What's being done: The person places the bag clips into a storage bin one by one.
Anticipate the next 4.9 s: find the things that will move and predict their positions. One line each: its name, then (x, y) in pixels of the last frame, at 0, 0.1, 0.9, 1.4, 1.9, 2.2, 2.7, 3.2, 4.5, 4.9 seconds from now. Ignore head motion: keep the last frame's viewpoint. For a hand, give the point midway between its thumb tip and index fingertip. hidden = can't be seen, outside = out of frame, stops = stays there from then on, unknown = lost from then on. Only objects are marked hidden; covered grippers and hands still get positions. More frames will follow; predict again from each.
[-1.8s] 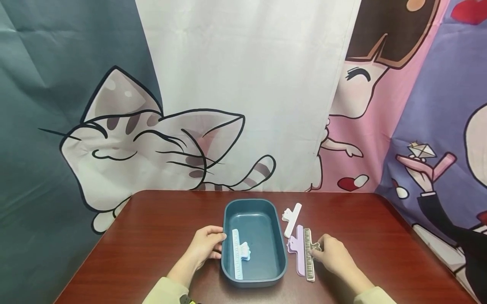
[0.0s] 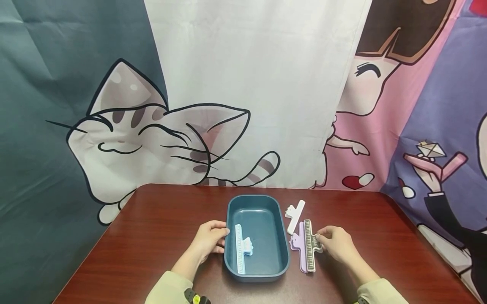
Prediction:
translucent gray-brown bag clip: (310, 245) (310, 244) (306, 238) (301, 235) (296, 234) (294, 234) (290, 234) (286, 233) (275, 236) (271, 236)
right hand: (318, 238) (318, 238) (313, 232) (308, 229) (303, 228) (301, 228) (297, 228) (292, 226) (281, 229) (276, 230)

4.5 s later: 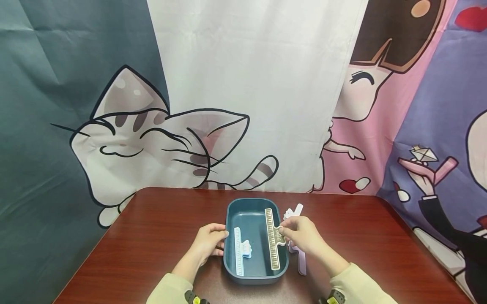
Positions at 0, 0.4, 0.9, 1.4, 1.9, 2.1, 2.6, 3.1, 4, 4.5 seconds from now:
translucent gray-brown bag clip: (274, 238) (269, 239) (265, 240) (263, 242) (260, 244) (260, 245) (258, 246) (257, 246) (255, 249) (253, 250)
right hand: (280, 231) (275, 233) (271, 234) (268, 236) (265, 238) (265, 239) (262, 240) (261, 240) (258, 243) (257, 245)

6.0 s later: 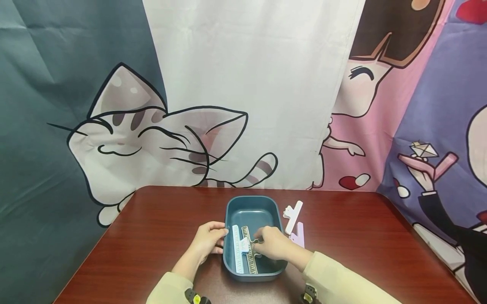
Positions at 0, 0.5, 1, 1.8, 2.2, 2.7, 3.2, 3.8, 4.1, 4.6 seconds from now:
right hand: (253, 245) (251, 244) (252, 244) (257, 242) (259, 240) (263, 239) (266, 238) (268, 236) (271, 234) (276, 227)

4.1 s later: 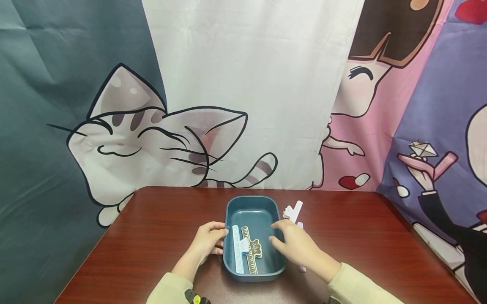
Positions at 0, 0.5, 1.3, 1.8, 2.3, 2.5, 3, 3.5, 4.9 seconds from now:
lavender bag clip: (301, 225) (301, 225) (301, 225) (301, 225) (301, 225) (301, 225) (301, 225) (301, 225) (300, 245)
right hand: (271, 234) (276, 227) (283, 228) (287, 231) (287, 235) (288, 236) (288, 238) (289, 241) (295, 237)

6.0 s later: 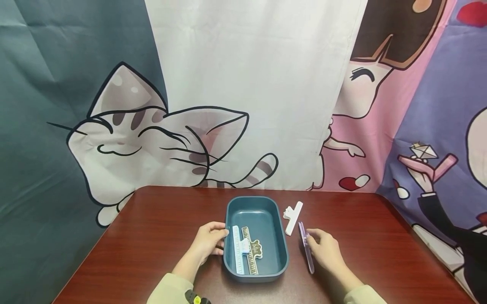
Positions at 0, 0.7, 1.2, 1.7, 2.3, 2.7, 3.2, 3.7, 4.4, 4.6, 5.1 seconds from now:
lavender bag clip: (306, 246) (307, 246) (312, 246) (314, 246) (307, 240) (305, 236) (301, 233) (296, 229) (290, 227) (286, 228) (280, 230)
right hand: (308, 234) (308, 235) (317, 234) (317, 238) (314, 234) (311, 230) (311, 228) (304, 224) (298, 223) (295, 223) (288, 224)

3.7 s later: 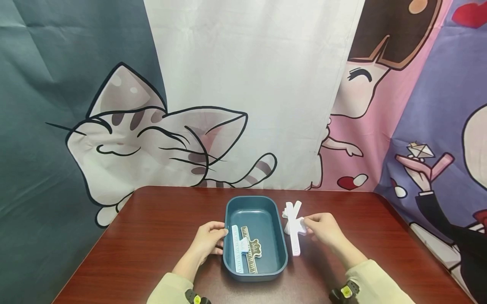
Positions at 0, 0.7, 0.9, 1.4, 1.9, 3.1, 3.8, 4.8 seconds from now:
lavender bag clip: (294, 228) (288, 226) (285, 227) (279, 229) (274, 232) (267, 237) (264, 243) (260, 245)
right hand: (303, 223) (297, 222) (294, 222) (287, 223) (280, 225) (267, 229) (262, 235) (263, 240)

